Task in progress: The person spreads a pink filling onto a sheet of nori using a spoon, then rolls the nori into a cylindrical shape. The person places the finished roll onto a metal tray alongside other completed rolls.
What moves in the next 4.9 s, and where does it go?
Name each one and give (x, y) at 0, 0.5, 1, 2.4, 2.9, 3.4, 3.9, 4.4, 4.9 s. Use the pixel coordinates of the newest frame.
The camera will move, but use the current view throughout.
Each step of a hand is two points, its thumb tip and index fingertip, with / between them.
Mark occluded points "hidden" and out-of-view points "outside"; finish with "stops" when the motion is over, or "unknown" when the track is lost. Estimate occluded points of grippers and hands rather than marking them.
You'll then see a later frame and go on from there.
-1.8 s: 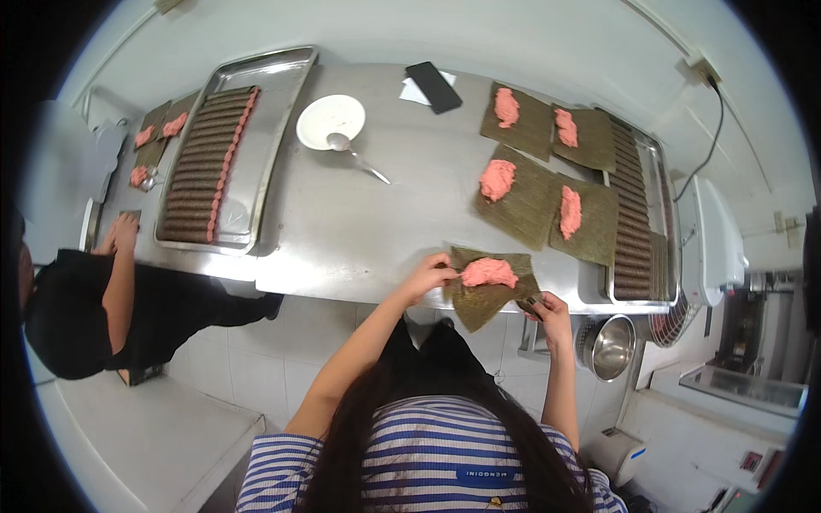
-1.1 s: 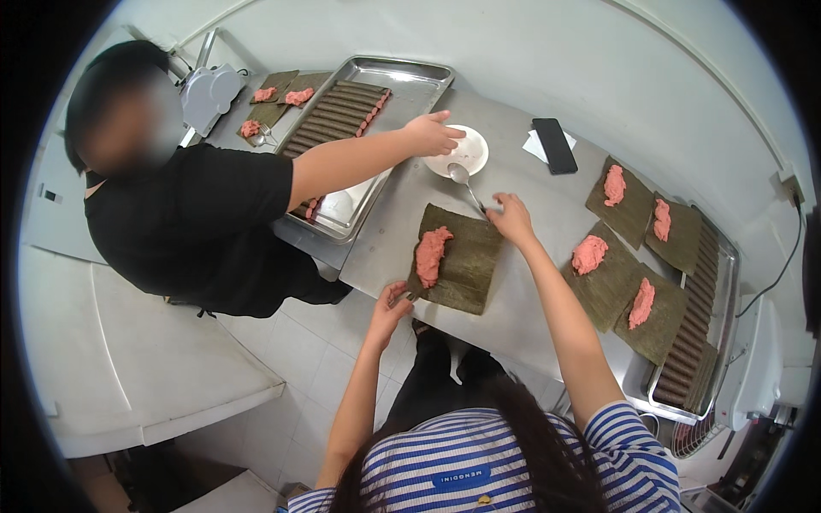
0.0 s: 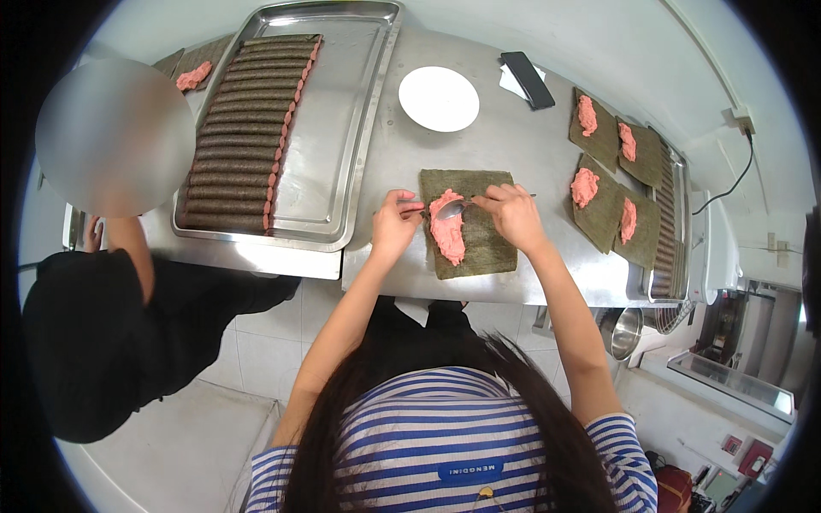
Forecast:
metal spoon: (471, 203) (467, 189) (472, 180) (472, 207) (464, 240) (463, 259) (476, 246) (467, 220) (462, 199)
left hand: (416, 216)/(409, 196) (418, 214)/(411, 197) (415, 203)/(406, 188) (416, 226)/(407, 207) (419, 248)/(413, 229) (420, 247)/(415, 229) (421, 247)/(414, 229) stops
right hand: (494, 209)/(479, 201) (486, 188)/(470, 186) (490, 185)/(476, 180) (489, 216)/(481, 211) (475, 255)/(477, 249) (474, 275)/(476, 265) (492, 265)/(488, 252) (479, 232)/(476, 224) (480, 209)/(471, 202)

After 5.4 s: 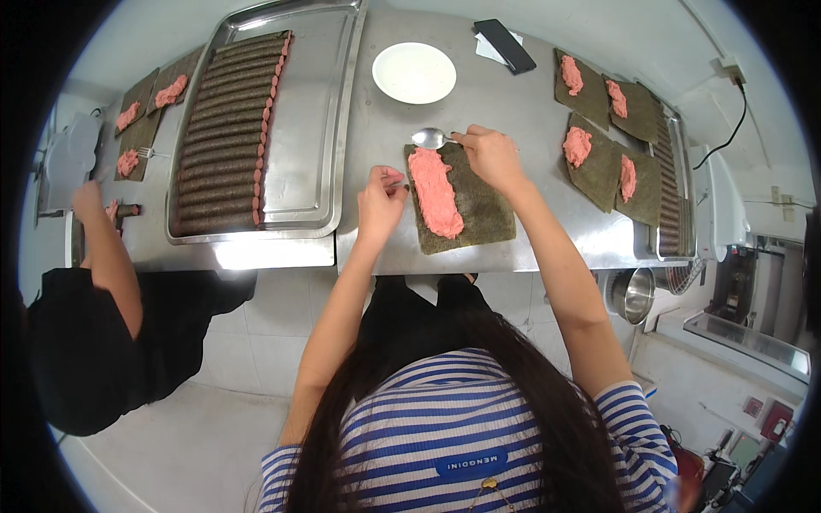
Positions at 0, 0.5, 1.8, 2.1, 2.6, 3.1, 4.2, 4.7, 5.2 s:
metal spoon: (450, 140) (445, 150) (437, 163) (458, 145) (441, 141) (442, 153) (454, 166) (472, 214) (449, 191)
left hand: (402, 187)/(392, 172) (399, 157)/(388, 145) (399, 158)/(385, 145) (401, 158)/(386, 144) (402, 158)/(387, 145) (400, 158)/(388, 145) (399, 159)/(392, 149) (406, 202)/(396, 188) (415, 242)/(404, 225)
right hand: (470, 149)/(455, 142) (467, 155)/(452, 150) (455, 166)/(447, 164) (470, 154)/(462, 149) (458, 145)/(456, 143) (460, 160)/(461, 158) (472, 173)/(462, 170) (493, 216)/(481, 211) (464, 196)/(463, 195)

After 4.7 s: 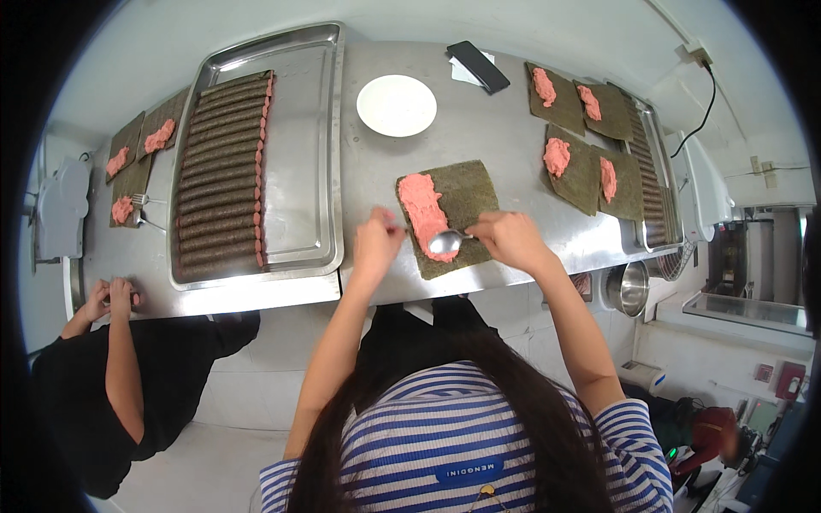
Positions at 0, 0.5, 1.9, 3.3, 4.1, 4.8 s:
metal spoon: (464, 236) (440, 216) (446, 276) (456, 258) (482, 250) (460, 247)
left hand: (399, 231)/(389, 218) (412, 269)/(400, 253) (405, 278)/(395, 260) (411, 274)/(398, 258) stops
right hand: (484, 235)/(472, 233) (454, 220)/(453, 218) (463, 287)/(461, 281) (472, 263)/(470, 258) (500, 253)/(486, 249) (477, 258)/(475, 253)

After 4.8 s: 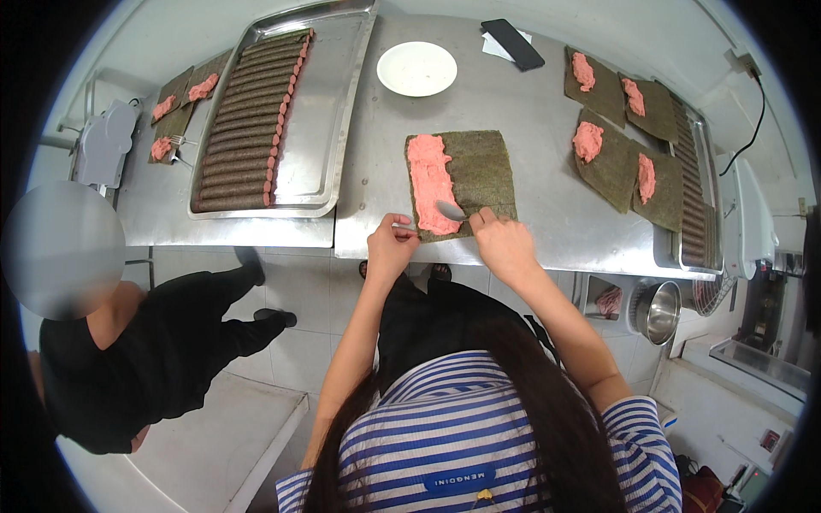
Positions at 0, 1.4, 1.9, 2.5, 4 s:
metal spoon: (466, 217) (461, 223) (485, 227) (456, 211) (462, 157)
right hand: (482, 231)/(482, 225) (487, 233)/(472, 221) (504, 234)/(498, 232) (472, 223)/(472, 217) (489, 171)/(475, 158)

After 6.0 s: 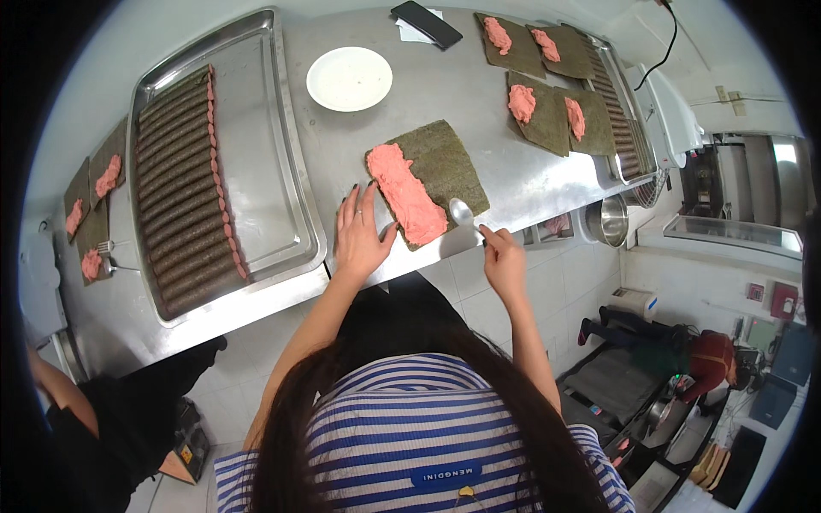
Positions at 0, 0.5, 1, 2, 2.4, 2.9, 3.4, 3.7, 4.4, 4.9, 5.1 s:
metal spoon: (475, 224) (465, 194) (428, 180) (410, 175) (392, 130) (389, 139) (392, 147) (391, 144) (412, 124) (397, 132) (404, 123)
left hand: (392, 226)/(372, 184) (495, 271)/(497, 232) (500, 242)/(487, 203) (503, 230)/(485, 185) stops
right hand: (489, 244)/(481, 229) (488, 203)/(475, 193) (452, 177)/(433, 172) (435, 166)/(414, 167) (417, 130)/(398, 128) (414, 138)/(396, 134) (413, 153)/(402, 147) (415, 146)/(402, 143) (433, 122)/(418, 122) (409, 135)/(409, 133) (420, 127)/(418, 125)

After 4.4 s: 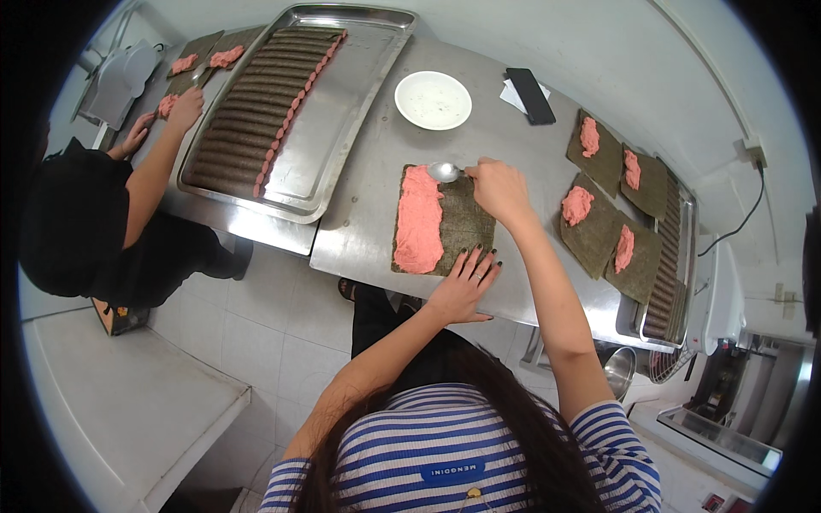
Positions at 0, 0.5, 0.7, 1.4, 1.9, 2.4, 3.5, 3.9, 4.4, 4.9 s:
metal spoon: (462, 172) (445, 172) (455, 167) (440, 195) (439, 226) (430, 261) (434, 268) (433, 229) (444, 226) (438, 261)
right hand: (480, 180)/(468, 174) (454, 180)/(456, 180) (466, 177)/(466, 176) (460, 205)/(450, 200) (459, 238)/(449, 231) (451, 268)/(440, 260) (454, 272)/(443, 262) (452, 238)/(438, 223) (463, 240)/(452, 227) (464, 263)/(452, 251)

